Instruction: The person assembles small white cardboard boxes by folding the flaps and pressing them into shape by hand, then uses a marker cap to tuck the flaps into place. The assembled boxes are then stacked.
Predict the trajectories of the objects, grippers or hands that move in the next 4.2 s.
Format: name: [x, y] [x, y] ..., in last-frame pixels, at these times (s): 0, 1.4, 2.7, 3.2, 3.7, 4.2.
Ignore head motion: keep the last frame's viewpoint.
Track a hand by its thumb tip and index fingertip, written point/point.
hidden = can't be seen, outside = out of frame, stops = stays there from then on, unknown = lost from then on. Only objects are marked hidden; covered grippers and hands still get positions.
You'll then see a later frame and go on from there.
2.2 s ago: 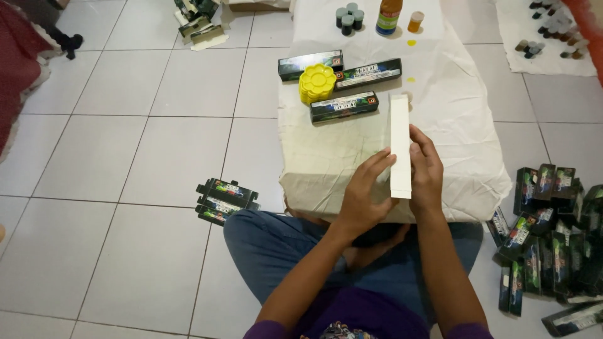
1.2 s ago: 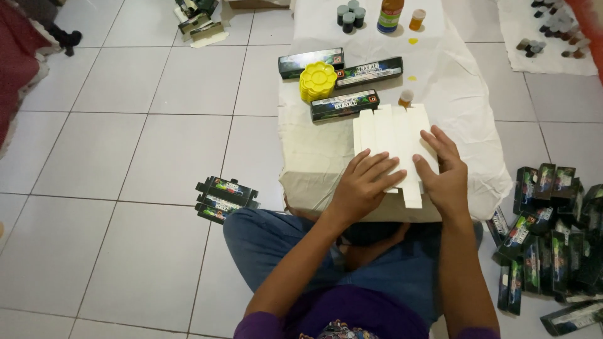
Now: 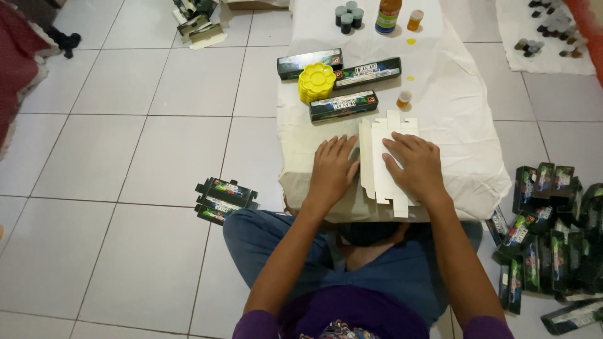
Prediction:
left hand: [357, 163]/[358, 135] [385, 160]/[379, 139] [400, 213]/[378, 174] [398, 203]/[377, 164] [400, 151]/[382, 127] [404, 189]/[381, 155]

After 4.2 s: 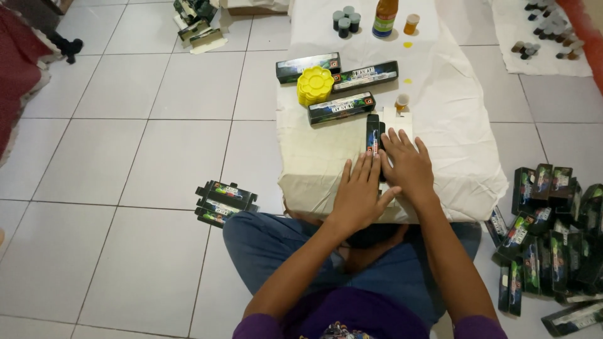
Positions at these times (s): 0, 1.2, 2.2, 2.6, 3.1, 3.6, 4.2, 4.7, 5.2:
left hand: [401, 189]/[378, 156] [387, 189]/[374, 156] [361, 164]/[357, 138] [378, 151]/[363, 132] [380, 146]/[381, 137] [369, 152]/[365, 135] [371, 146]/[372, 126] [376, 150]/[376, 128] [388, 160]/[372, 138]
right hand: [381, 152]/[383, 135] [382, 147]/[383, 131] [380, 151]/[382, 130] [388, 150]/[387, 126] [382, 154]/[384, 131] [374, 159]/[375, 139] stops

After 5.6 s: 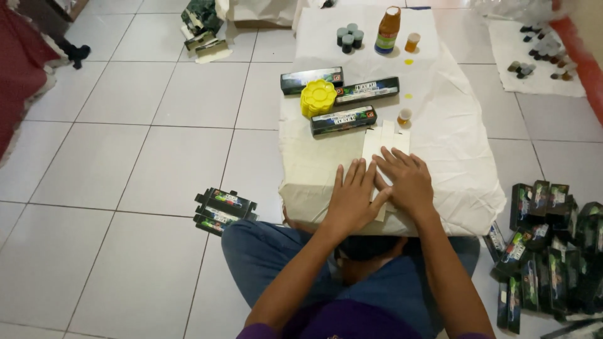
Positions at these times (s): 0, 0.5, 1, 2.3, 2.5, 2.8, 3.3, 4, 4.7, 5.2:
left hand: [392, 191]/[373, 164] [390, 208]/[371, 176] [385, 226]/[368, 190] [377, 194]/[370, 166] [370, 194]/[378, 168] [355, 190]/[373, 169] [348, 182]/[364, 155] [358, 163]/[366, 140] [366, 161]/[371, 135] [369, 169]/[369, 138]
right hand: [375, 174]/[373, 158] [375, 171]/[373, 157] [374, 171]/[374, 159] [388, 165]/[383, 151] [389, 164]/[386, 153] [374, 161]/[380, 150] [369, 170]/[374, 157] [369, 171]/[365, 156] [372, 173]/[367, 165] [373, 176]/[368, 168]

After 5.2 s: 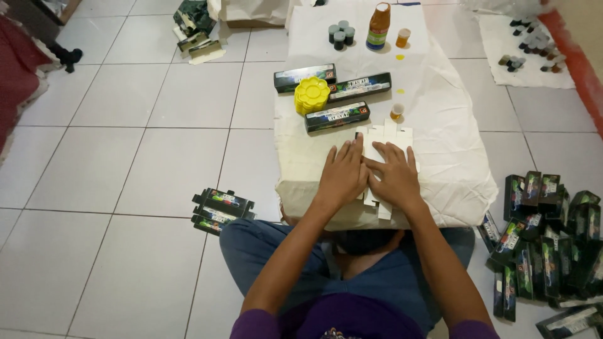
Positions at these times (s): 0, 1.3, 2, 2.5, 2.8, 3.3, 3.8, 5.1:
left hand: [363, 166]/[362, 135] [365, 170]/[361, 158] [378, 169]/[358, 141] [372, 206]/[359, 172] [369, 209]/[358, 173] [360, 167]/[355, 144] [347, 159]/[346, 137] [354, 160]/[355, 148]

